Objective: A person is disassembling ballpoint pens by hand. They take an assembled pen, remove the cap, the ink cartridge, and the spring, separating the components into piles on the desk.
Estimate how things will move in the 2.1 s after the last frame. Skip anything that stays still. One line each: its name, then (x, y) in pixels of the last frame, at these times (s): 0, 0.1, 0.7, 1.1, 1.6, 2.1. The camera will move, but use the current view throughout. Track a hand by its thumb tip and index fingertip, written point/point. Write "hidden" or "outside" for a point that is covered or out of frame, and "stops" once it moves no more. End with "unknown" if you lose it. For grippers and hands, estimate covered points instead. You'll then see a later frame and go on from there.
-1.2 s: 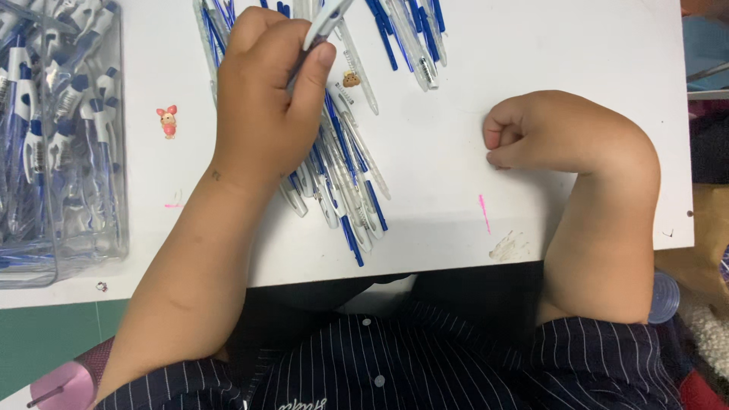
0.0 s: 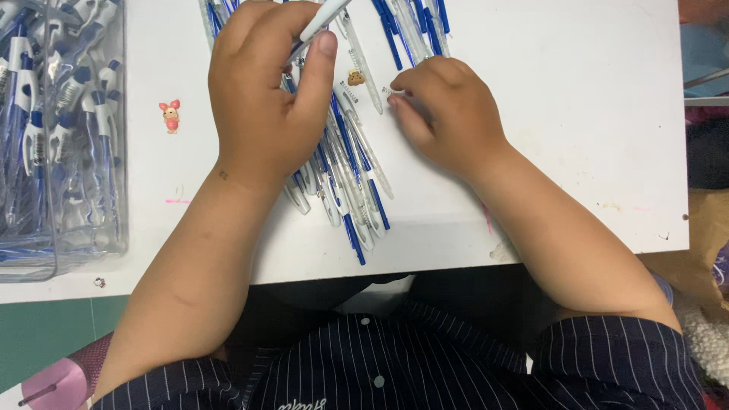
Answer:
white and blue ballpoint pen: (317, 25) (309, 21) (310, 9) (324, 15) (325, 17) (342, 35)
blue ink cartridge: (391, 43) (391, 43) (391, 43) (391, 43) (383, 47) (393, 94)
left hand: (318, 37)/(320, 16) (308, 33)/(316, 0) (306, 27)/outside (319, 30)/(316, 7) (318, 33)/(318, 9) (333, 51)/(336, 27)
right hand: (397, 99)/(397, 91) (394, 101)/(391, 99) (434, 21)/(425, 14) (390, 73)/(373, 72) (395, 71)/(384, 63) (408, 78)/(401, 76)

